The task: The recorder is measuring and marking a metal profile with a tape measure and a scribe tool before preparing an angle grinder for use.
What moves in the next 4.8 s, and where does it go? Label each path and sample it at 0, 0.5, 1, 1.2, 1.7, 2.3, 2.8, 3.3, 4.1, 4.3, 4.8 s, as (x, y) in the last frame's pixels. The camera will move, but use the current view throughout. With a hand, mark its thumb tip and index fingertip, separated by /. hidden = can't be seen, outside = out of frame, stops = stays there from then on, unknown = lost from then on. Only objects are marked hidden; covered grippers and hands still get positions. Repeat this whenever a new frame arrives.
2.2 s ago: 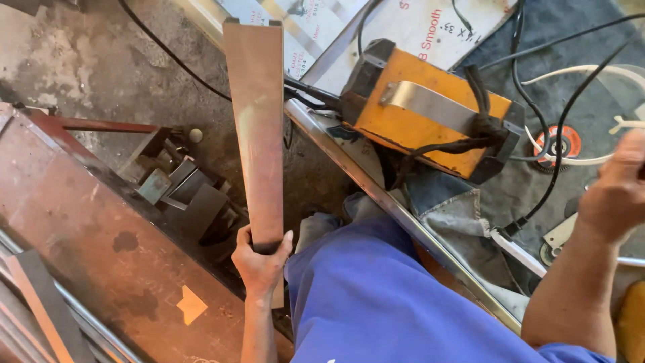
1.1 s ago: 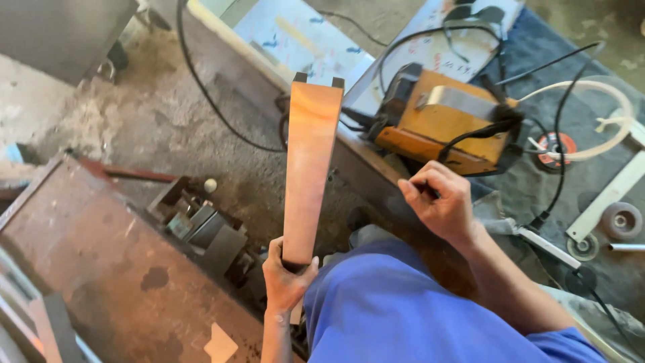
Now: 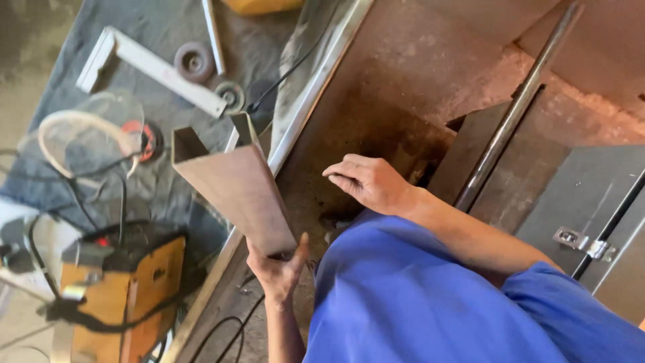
long steel channel profile: (254, 217) (299, 21) outside outside outside outside outside outside (141, 9) (157, 41) (142, 28)
thin metal scribe: hidden hidden hidden outside hidden hidden outside outside (83, 52) hidden hidden
left hand: (305, 235)/(269, 225) (351, 40)/(329, 39) outside outside outside outside outside outside outside/(83, 16) (83, 23)/(99, 45) unknown
right hand: (332, 181)/(327, 173) outside/(487, 17) outside outside outside outside outside outside (85, 45)/(89, 47) (134, 114)/(135, 112) (190, 179)/(184, 183)

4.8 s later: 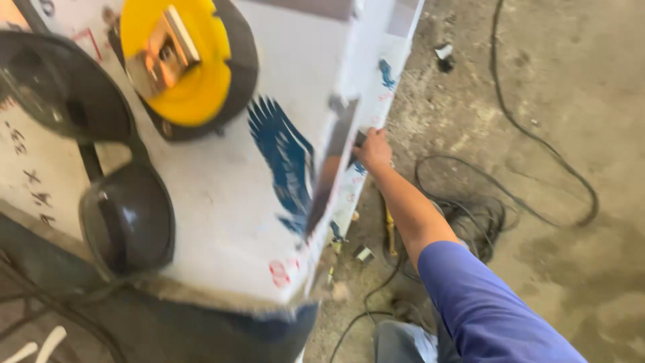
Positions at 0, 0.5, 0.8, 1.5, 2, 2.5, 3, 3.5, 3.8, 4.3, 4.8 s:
steel try square with black handle: (361, 139) (414, 244) outside outside outside outside outside outside outside outside outside
right hand: (356, 147)/(372, 135) (371, 202)/(371, 196) outside outside outside outside outside outside outside outside outside

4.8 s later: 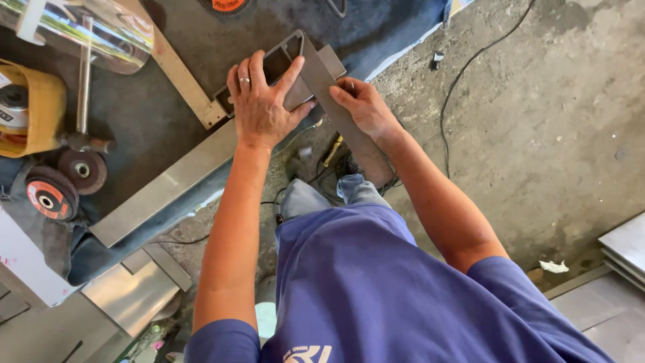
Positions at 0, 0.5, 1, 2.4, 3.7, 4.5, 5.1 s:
steel try square with black handle: (316, 77) (313, 74) (316, 73) (317, 74) (318, 71) (310, 94) (413, 74)
thin metal scribe: (352, 89) (351, 90) (353, 88) (335, 52) hidden (323, 58) hidden
left hand: (310, 106)/(300, 59) (311, 100)/(305, 62) (314, 98)/(310, 61) (313, 98)/(309, 61) (312, 99)/(308, 61) (293, 77)/(298, 50) (325, 93)/(307, 62)
right hand: (333, 90)/(327, 93) (333, 89)/(329, 95) (333, 89)/(329, 94) (346, 63)/(335, 47) (346, 79)/(343, 77) (317, 78)/(316, 63) (398, 103)/(398, 105)

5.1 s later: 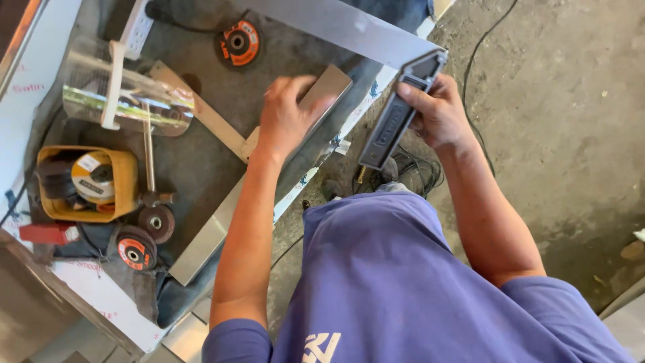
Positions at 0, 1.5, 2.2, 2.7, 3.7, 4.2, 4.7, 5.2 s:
steel try square with black handle: (408, 58) (301, 87) (304, 82) (297, 80) (314, 100) (388, 104) (389, 109) (335, 108)
thin metal scribe: hidden hidden hidden (332, 70) (353, 107) (425, 104) (427, 109) (370, 111)
left hand: (335, 99)/(315, 79) (298, 81)/(293, 104) (305, 79)/(293, 106) (307, 80)/(292, 108) (317, 84)/(301, 94) (317, 114)/(292, 75) (318, 118)/(304, 95) (313, 109)/(307, 92)
right hand: (402, 88)/(403, 90) (309, 108)/(308, 124) (315, 105)/(315, 120) (343, 77)/(329, 65) (333, 122)/(339, 130) (401, 123)/(400, 130) (403, 129)/(406, 139) (354, 128)/(358, 136)

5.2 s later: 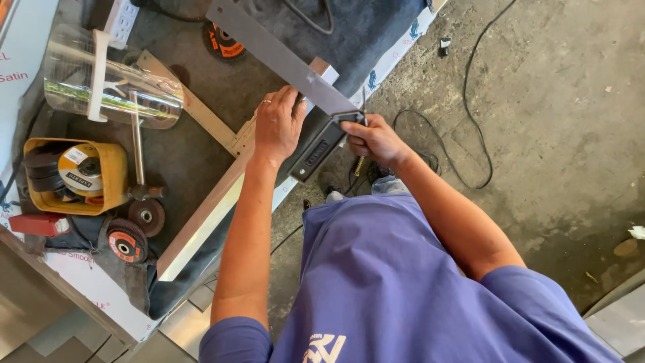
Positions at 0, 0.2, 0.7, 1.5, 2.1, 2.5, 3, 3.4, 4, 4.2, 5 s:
long steel channel profile: (241, 173) (242, 173) (245, 167) (256, 170) (253, 172) (253, 172) (253, 172) (253, 172) (249, 170) (251, 168) (262, 170)
steel try square with black handle: (329, 103) (316, 97) (305, 88) (311, 101) (420, 107) (475, 138) (340, 117) (327, 116) (331, 107) stops
thin metal scribe: (364, 106) (351, 103) (339, 106) (343, 118) hidden hidden hidden (333, 110) (342, 55) (344, 54) (363, 74)
left hand: (305, 103)/(299, 86) (304, 101)/(300, 88) (310, 92)/(300, 92) (330, 110)/(316, 103) (326, 115)/(317, 88) (327, 115)/(318, 95) (332, 132)/(323, 118) (317, 135)/(317, 104) (321, 117)/(310, 108) (323, 117)/(311, 110) (333, 117)/(315, 114)
right hand: (347, 123)/(352, 132) (332, 115)/(333, 128) (324, 109)/(319, 138) (332, 121)/(320, 139) (412, 146)/(412, 141) (450, 152)/(445, 143) (333, 122)/(334, 132) (333, 114)/(313, 134) (337, 82)/(337, 77) (337, 83)/(337, 79) (354, 78)/(351, 73)

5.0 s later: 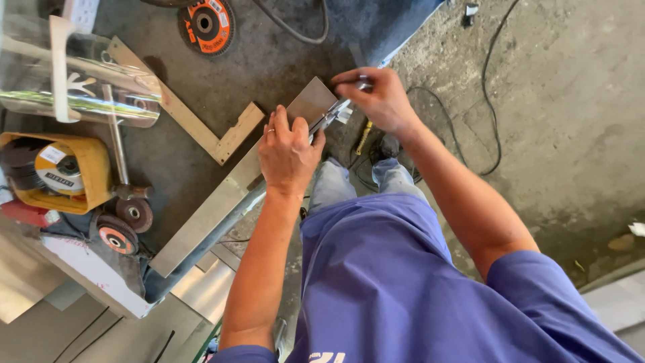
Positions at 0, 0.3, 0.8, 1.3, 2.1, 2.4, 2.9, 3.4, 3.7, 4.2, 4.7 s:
long steel channel profile: (245, 176) (245, 181) (246, 179) (241, 180) (234, 211) (246, 209) (241, 200) (238, 198) (239, 195) (238, 195) (234, 184)
steel try square with black handle: (321, 123) (322, 127) (319, 128) (313, 136) (321, 188) (331, 178) (331, 159) (326, 153) (327, 150) (326, 149) (321, 127)
thin metal scribe: (355, 85) (397, 119) (372, 99) (328, 89) (350, 135) (365, 136) (362, 116) (363, 107) (363, 103) (362, 102) (352, 81)
left hand: (319, 131)/(298, 129) (320, 128)/(301, 125) (318, 135)/(298, 120) (311, 141)/(292, 135) (320, 194)/(294, 190) (326, 184)/(307, 174) (329, 166)/(312, 152) (327, 158)/(306, 152) (328, 156)/(304, 151) (327, 155)/(303, 151) (320, 134)/(298, 127)
right hand: (344, 89)/(342, 81) (373, 125)/(370, 121) (349, 108)/(351, 104) (330, 108)/(338, 117) (344, 154)/(353, 166) (359, 151)/(362, 163) (353, 134)/(356, 148) (349, 125)/(348, 133) (348, 122)/(348, 131) (347, 120)/(347, 128) (338, 98)/(342, 112)

